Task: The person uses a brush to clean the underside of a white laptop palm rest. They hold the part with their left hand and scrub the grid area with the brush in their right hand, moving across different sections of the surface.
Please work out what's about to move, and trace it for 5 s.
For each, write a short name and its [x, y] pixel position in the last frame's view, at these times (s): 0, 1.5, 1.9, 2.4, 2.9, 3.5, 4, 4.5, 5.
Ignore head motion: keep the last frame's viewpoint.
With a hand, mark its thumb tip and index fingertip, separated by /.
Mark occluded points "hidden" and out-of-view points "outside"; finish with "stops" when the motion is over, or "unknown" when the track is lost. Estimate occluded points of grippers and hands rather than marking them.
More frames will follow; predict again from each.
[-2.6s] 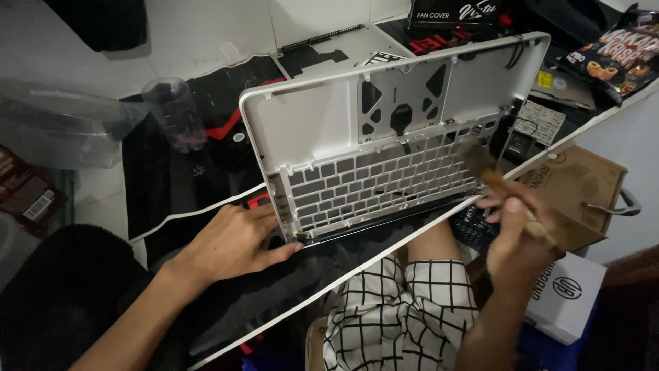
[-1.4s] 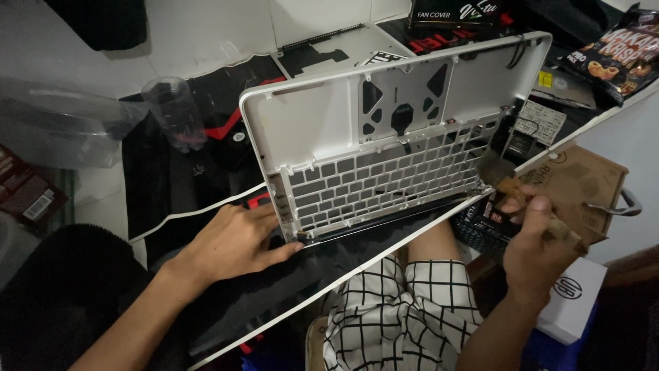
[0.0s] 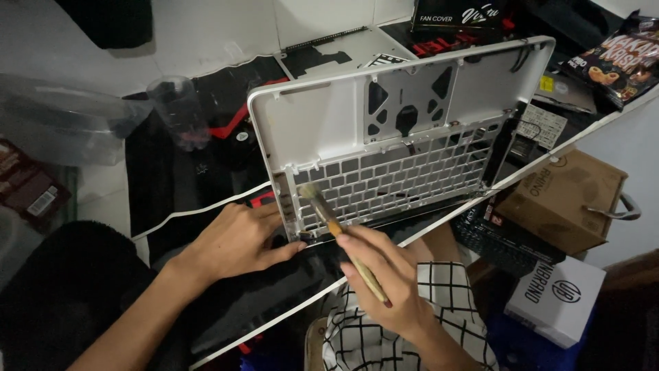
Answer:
wooden-handled paintbrush: [343, 241] [457, 225] [522, 195] [495, 192] [396, 235] [492, 199] [436, 210] [356, 235] [342, 257]
right hand: [344, 261]/[343, 236] [460, 229]/[453, 218] [525, 203]/[538, 198] [497, 198]/[509, 195] [397, 249]/[403, 239] [497, 208]/[496, 203] [423, 221]/[421, 214] [341, 254]/[341, 241] [342, 270]/[334, 259]

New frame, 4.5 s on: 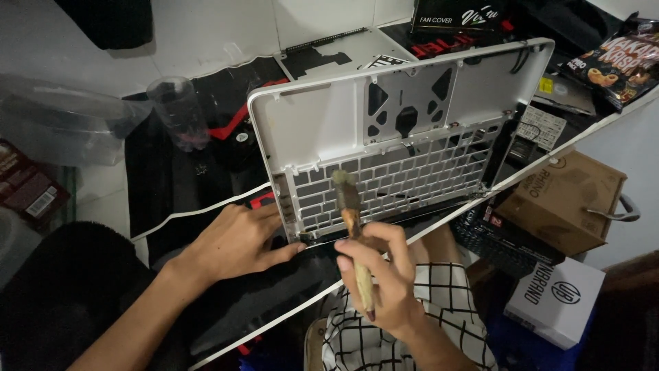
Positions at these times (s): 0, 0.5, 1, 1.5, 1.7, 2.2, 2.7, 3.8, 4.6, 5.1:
wooden-handled paintbrush: [355, 237] [342, 259] [357, 263] [417, 243] [453, 230] [524, 212] [462, 230] [465, 208] [443, 206] [524, 189]
right hand: [340, 255]/[341, 243] [341, 272]/[334, 261] [356, 271]/[348, 266] [420, 247]/[409, 244] [458, 236]/[446, 233] [532, 209]/[519, 208] [464, 223]/[451, 227] [473, 215]/[470, 203] [440, 225]/[437, 205] [518, 199]/[516, 182]

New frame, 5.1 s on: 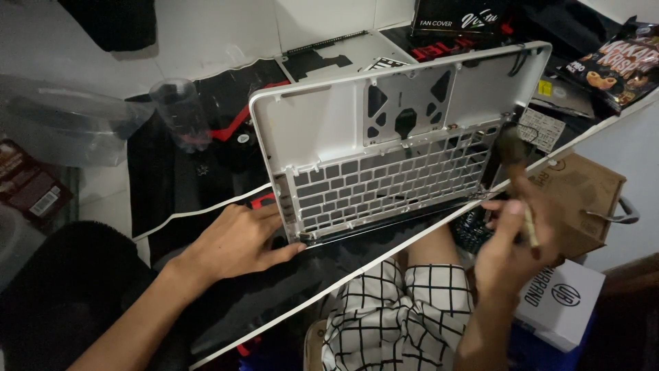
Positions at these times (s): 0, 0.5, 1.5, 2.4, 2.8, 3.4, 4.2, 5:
wooden-handled paintbrush: [522, 191] [367, 236] [336, 254] [349, 255] [349, 256] [351, 264] [355, 268] [342, 265]
right hand: [516, 200]/[515, 184] [362, 259]/[356, 241] [342, 272]/[330, 250] [354, 269]/[342, 248] [354, 268]/[340, 251] [355, 271]/[343, 260] [356, 272]/[342, 265] [346, 274]/[332, 264]

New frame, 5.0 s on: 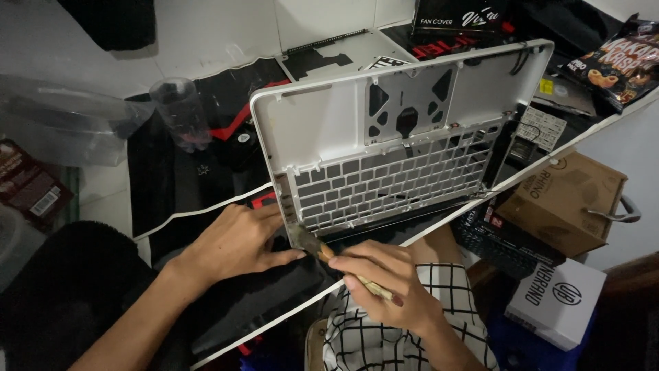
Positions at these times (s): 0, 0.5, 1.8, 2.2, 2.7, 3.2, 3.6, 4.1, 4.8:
wooden-handled paintbrush: [343, 265] [343, 265] [358, 267] [358, 263] [369, 255] [361, 262] [370, 255] [385, 246] [373, 251]
left hand: [302, 254]/[293, 224] [300, 252]/[292, 226] [301, 254]/[288, 225] [302, 255]/[292, 224] [304, 248]/[285, 228] stops
right hand: [347, 274]/[333, 264] [346, 275]/[334, 266] [360, 274]/[346, 265] [360, 270]/[348, 262] [370, 265]/[358, 254] [364, 271]/[349, 261] [371, 261]/[361, 255] [391, 258]/[376, 243] [377, 262]/[363, 251]

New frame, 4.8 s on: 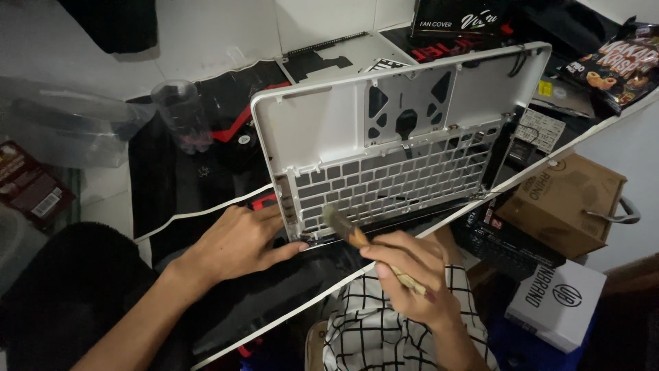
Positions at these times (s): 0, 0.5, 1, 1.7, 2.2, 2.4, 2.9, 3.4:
wooden-handled paintbrush: [373, 251] [369, 252] [356, 253] [450, 214] [398, 227] [377, 237] [484, 198] [459, 201]
right hand: [377, 262]/[363, 251] [378, 263]/[361, 254] [360, 265]/[347, 250] [458, 231]/[447, 217] [396, 244]/[389, 233] [382, 253]/[373, 242] [492, 209]/[484, 199] [450, 215]/[445, 204]

